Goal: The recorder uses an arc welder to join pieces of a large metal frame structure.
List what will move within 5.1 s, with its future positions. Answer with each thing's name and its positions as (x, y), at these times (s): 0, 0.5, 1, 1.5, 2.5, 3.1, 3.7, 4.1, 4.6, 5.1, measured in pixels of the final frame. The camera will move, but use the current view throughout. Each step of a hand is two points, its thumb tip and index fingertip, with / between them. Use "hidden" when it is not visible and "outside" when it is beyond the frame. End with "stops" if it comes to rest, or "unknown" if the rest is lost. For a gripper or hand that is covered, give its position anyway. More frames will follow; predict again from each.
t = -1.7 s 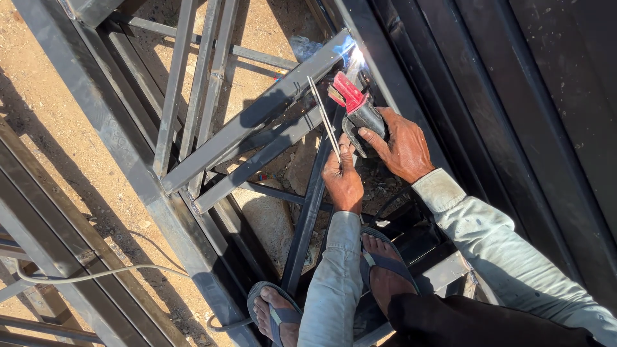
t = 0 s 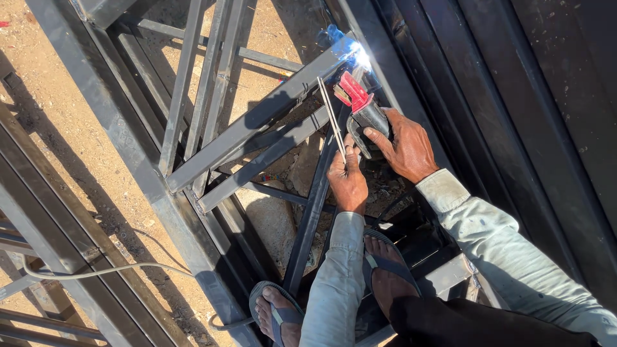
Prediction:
bunch of spare welding rods: (334, 122) (334, 123) (334, 122) (334, 121) (327, 130) (330, 126) (325, 135) (330, 130) stops
left hand: (350, 148)/(350, 135) (350, 147)/(351, 135) (350, 146)/(350, 133) (350, 147)/(350, 134) (344, 152)/(348, 139) (346, 152)/(348, 139) (342, 159)/(345, 143) (345, 155)/(347, 142) stops

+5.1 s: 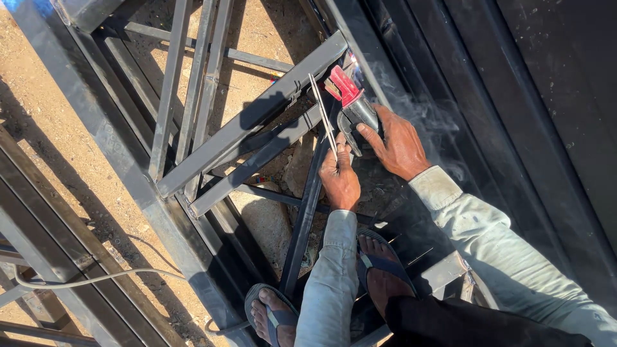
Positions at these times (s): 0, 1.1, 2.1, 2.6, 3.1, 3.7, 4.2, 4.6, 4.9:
bunch of spare welding rods: (326, 120) (324, 120) (318, 121) (320, 114) (319, 118) (321, 116) (323, 114) (306, 130) (311, 128)
left hand: (341, 146)/(342, 134) (340, 146)/(341, 134) (336, 143)/(340, 131) (338, 140)/(341, 129) (337, 142)/(340, 129) (338, 140)/(342, 129) (340, 139)/(344, 128) (327, 146)/(336, 133) (328, 147)/(337, 135)
right hand: (359, 127)/(371, 107) (358, 127)/(370, 108) (355, 124)/(368, 101) stops

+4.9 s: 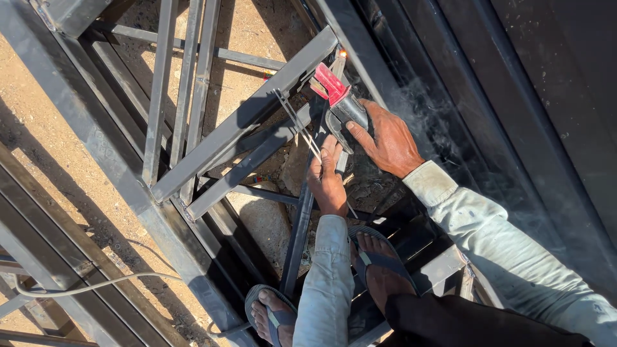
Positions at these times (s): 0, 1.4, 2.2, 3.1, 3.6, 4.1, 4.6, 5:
red and black electrode holder: (345, 106) (344, 103) (329, 114) (270, 147) (285, 191) (232, 236) stops
bunch of spare welding rods: (304, 132) (303, 130) (11, 210) (141, 298) (187, 266) (191, 298) (187, 293) (188, 293)
left hand: (322, 150)/(330, 138) (322, 145)/(330, 134) (48, 225)/(84, 206) (155, 295)/(161, 272) (195, 271)/(206, 250) (202, 304)/(212, 281) stops
right hand: (349, 126)/(361, 101) (347, 122)/(359, 100) (331, 98)/(319, 129) (270, 146)/(274, 166) (288, 193)/(290, 207) (234, 245)/(240, 246) (234, 244)/(240, 240) (232, 246)/(235, 243)

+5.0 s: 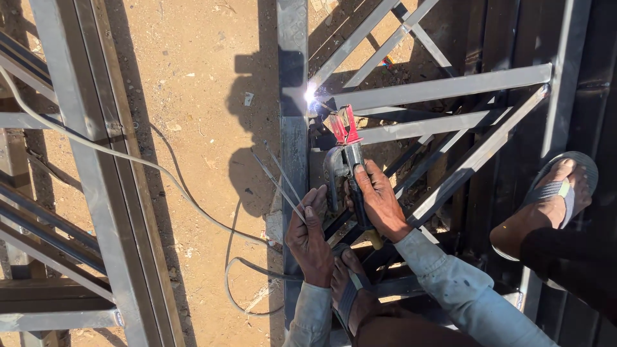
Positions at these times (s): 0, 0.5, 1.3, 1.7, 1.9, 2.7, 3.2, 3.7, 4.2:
red and black electrode holder: (353, 157) (353, 154) (352, 153) (353, 152) (367, 152) (350, 147) stops
bunch of spare welding rods: (288, 193) (290, 193) (291, 194) (293, 194) (301, 195) (287, 194) stops
right hand: (357, 169)/(346, 169) (358, 166)/(347, 170) (357, 167)/(348, 170) (357, 165)/(348, 169) (368, 162)/(353, 165) (356, 160)/(351, 149) (354, 162)/(348, 152) stops

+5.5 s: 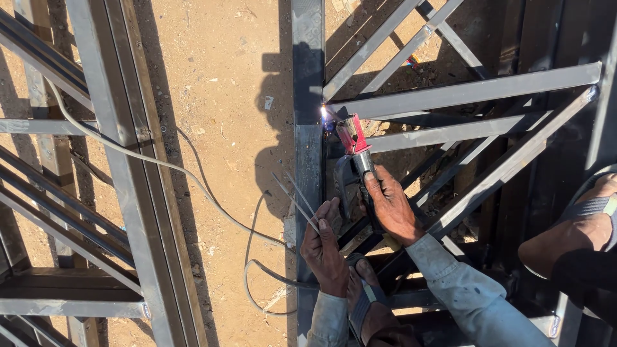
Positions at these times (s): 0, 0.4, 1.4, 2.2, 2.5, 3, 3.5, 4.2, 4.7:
red and black electrode holder: (363, 162) (363, 161) (362, 161) (362, 160) (361, 160) (361, 160) (360, 160) (358, 159) (379, 163)
right hand: (367, 176)/(360, 176) (367, 175)/(360, 171) (367, 174)/(359, 167) (365, 174)/(357, 169) (365, 174)/(359, 163) (365, 174)/(359, 164) (366, 173)/(360, 166) (366, 173)/(360, 163) (379, 191)/(375, 164)

